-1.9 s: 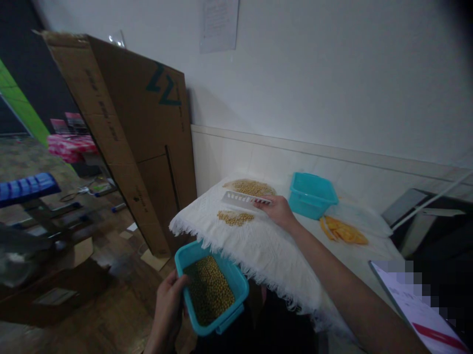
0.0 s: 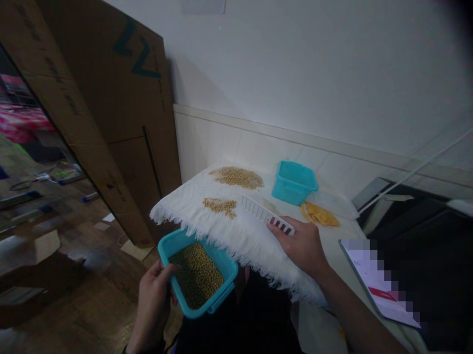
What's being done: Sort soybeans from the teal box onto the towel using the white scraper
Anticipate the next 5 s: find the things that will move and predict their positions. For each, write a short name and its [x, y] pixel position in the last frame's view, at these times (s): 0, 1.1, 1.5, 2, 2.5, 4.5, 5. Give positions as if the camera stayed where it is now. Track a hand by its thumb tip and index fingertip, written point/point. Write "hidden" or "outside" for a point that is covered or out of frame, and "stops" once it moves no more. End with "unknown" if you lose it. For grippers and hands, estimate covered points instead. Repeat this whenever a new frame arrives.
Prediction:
white slotted scraper: [264, 220] [252, 223] [249, 225] [259, 217] [258, 217] [254, 215] [235, 229]
right hand: [270, 223]/[268, 226] [260, 226]/[256, 228] [259, 226]/[260, 231] [267, 215]/[270, 220] [265, 216]/[267, 221] [259, 214]/[263, 221] [246, 226]/[246, 230]

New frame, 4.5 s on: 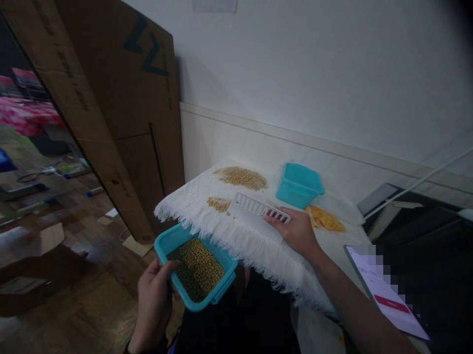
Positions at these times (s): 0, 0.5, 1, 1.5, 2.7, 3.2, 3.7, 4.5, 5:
white slotted scraper: [259, 216] [241, 229] [254, 213] [251, 214] [263, 210] [262, 209] [261, 207] [252, 211] [253, 214]
right hand: [265, 215]/[269, 222] [252, 227]/[251, 231] [260, 214]/[260, 218] [257, 216]/[259, 222] [271, 208]/[277, 214] [269, 209]/[275, 214] [268, 209]/[275, 215] [259, 212]/[262, 216] [260, 215]/[264, 222]

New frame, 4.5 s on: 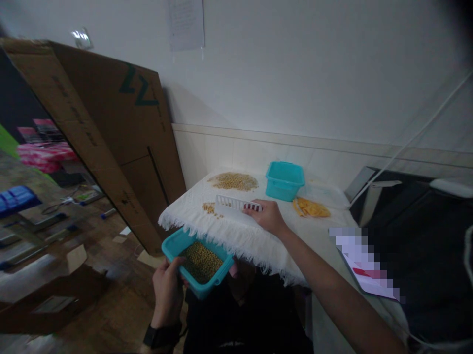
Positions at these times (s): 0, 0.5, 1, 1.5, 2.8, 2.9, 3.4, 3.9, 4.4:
white slotted scraper: [238, 209] [237, 211] [234, 212] [235, 214] [234, 218] [232, 219] [237, 212] [248, 214] [240, 212]
right hand: [243, 210]/[247, 212] [243, 212]/[248, 217] [241, 212]/[244, 217] [240, 214]/[245, 218] [239, 218]/[243, 223] [238, 218]/[243, 224] [243, 210]/[248, 217] [252, 207]/[259, 214] [244, 209]/[250, 214]

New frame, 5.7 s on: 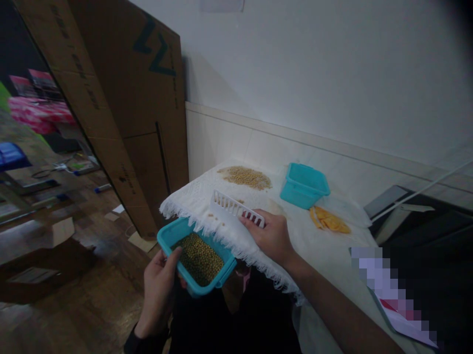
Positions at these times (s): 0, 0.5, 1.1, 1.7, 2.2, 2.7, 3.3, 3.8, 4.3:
white slotted scraper: [236, 215] [269, 203] [271, 210] [273, 213] [268, 213] [262, 215] [260, 216] [251, 222] [260, 221]
right hand: [241, 218]/[241, 223] [276, 201]/[278, 207] [277, 207]/[280, 215] [280, 209]/[285, 218] [275, 210]/[278, 217] [268, 214]/[270, 219] [265, 215]/[267, 221] [260, 225]/[258, 227] [267, 221]/[268, 227]

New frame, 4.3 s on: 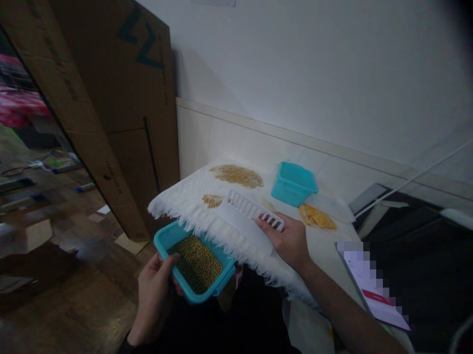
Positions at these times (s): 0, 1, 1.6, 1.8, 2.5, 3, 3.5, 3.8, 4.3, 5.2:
white slotted scraper: [251, 219] [261, 213] [258, 214] [252, 213] [235, 219] [232, 227] [262, 208] [260, 211] [259, 216] [244, 220]
right hand: [258, 219]/[259, 225] [266, 210]/[270, 216] [263, 212]/[266, 219] [257, 212]/[260, 217] [243, 220]/[241, 221] [244, 228]/[241, 229] [268, 207]/[269, 211] [265, 209]/[268, 215] [266, 214]/[268, 220] [251, 220]/[252, 223]

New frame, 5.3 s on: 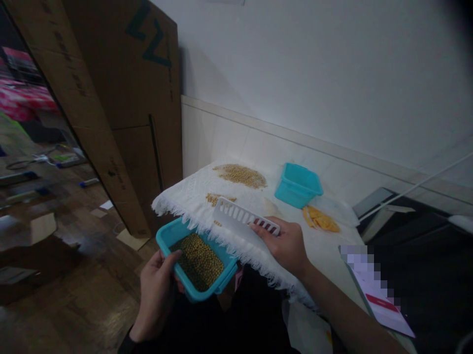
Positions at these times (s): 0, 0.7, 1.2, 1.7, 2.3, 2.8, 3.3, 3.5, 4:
teal box with soybeans: [196, 260] [194, 258] [192, 257] [190, 256] [187, 255] stops
white slotted scraper: [245, 223] [246, 207] [247, 209] [243, 212] [228, 216] [240, 208] [233, 209] [228, 212] [261, 198]
left hand: [185, 249]/[175, 261] [181, 249]/[173, 261] [179, 248]/[172, 261] [178, 248]/[169, 258] [175, 245]/[168, 259] stops
right hand: [253, 225]/[252, 228] [251, 207]/[252, 211] [253, 210]/[253, 213] [249, 213]/[249, 216] [236, 218]/[235, 219] [246, 208]/[245, 210] [239, 209]/[238, 211] [236, 213]/[234, 215] [266, 198]/[268, 203]

